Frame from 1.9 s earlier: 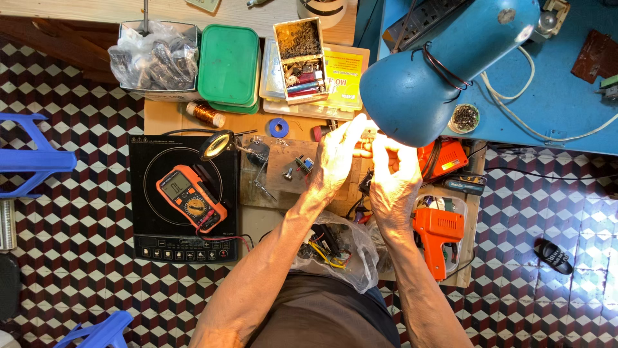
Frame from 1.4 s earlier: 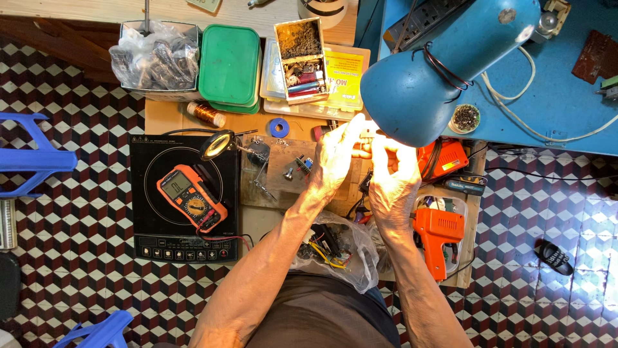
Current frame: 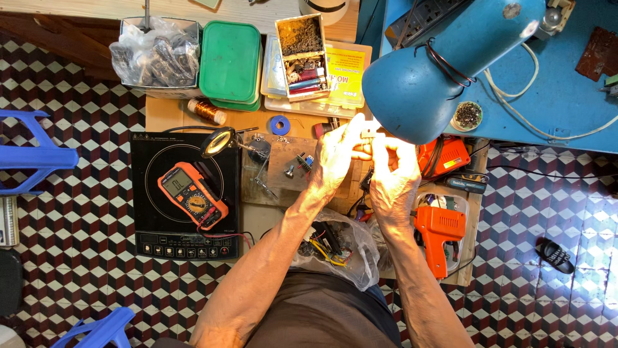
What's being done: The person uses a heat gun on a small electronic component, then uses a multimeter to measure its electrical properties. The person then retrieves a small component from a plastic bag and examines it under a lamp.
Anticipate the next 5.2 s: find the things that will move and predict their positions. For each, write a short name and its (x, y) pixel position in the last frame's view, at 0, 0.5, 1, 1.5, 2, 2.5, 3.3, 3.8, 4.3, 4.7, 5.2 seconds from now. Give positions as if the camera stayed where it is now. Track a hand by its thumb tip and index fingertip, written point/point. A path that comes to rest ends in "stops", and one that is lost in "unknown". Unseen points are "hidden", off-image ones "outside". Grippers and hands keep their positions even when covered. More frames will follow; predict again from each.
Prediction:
small black electronic component: (368, 134) (368, 133) (368, 134) (367, 135) (365, 136) (365, 136) (364, 137) (364, 138) (364, 151) (344, 175) (350, 191)
left hand: (356, 121)/(370, 123) (355, 120)/(371, 124) (358, 123)/(372, 124) (355, 123)/(370, 128) (353, 122)/(369, 129) (351, 123)/(368, 131) (350, 123)/(370, 131) (350, 123)/(370, 132) (357, 141)/(367, 136) (334, 167)/(347, 168) (345, 199)/(349, 185)
right hand: (379, 142)/(382, 143) (377, 143)/(380, 143) (377, 143)/(379, 143) (375, 145)/(377, 147) (374, 145)/(376, 148) (373, 146)/(374, 149) (370, 148)/(374, 148) (371, 148)/(374, 149) (370, 154)/(373, 155) (363, 181)/(358, 180) (364, 191)/(355, 189)

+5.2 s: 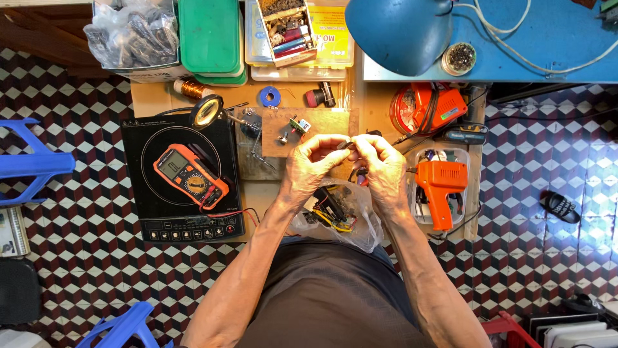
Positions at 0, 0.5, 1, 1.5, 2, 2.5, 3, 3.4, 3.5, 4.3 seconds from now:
small black electronic component: (347, 145) (346, 156) (325, 184) hidden hidden hidden hidden hidden hidden hidden
left hand: (343, 153)/(345, 140) (338, 165)/(340, 155) (319, 178)/(321, 175) (295, 230)/(295, 224) (303, 104)/(300, 89) (291, 60)/(287, 52) (276, 48)/(274, 37) (303, 210)/(273, 183) (299, 220)/(275, 200) (297, 233)/(304, 229)
right hand: (361, 141)/(352, 142) (360, 162)/(352, 158) (397, 218)/(391, 213) (356, 235)/(358, 229) (349, 232)/(354, 217) (355, 209)/(358, 195) (371, 199)/(373, 186) (364, 220)/(370, 210) (347, 227)/(348, 219) (356, 213)/(360, 197)

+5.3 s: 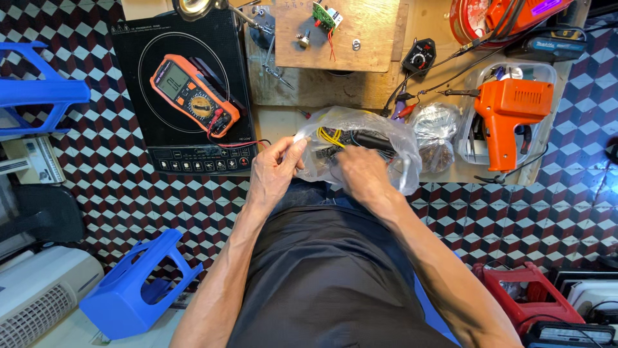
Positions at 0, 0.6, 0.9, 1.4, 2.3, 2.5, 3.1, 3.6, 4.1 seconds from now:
left hand: (303, 144)/(306, 147) (317, 127)/(318, 120) (322, 136)/(321, 128) (336, 158)/(334, 149) (330, 165)/(330, 154) (333, 165)/(331, 154) (333, 172)/(331, 162) (332, 157)/(330, 145) (330, 156)/(327, 146)
right hand: (348, 174)/(343, 167) (362, 174)/(358, 165) (363, 173)/(361, 164) (374, 172)/(369, 160) (362, 171)/(357, 157) (359, 176)/(352, 160) (349, 172)/(353, 160) (359, 167)/(355, 173) (357, 163)/(355, 163)

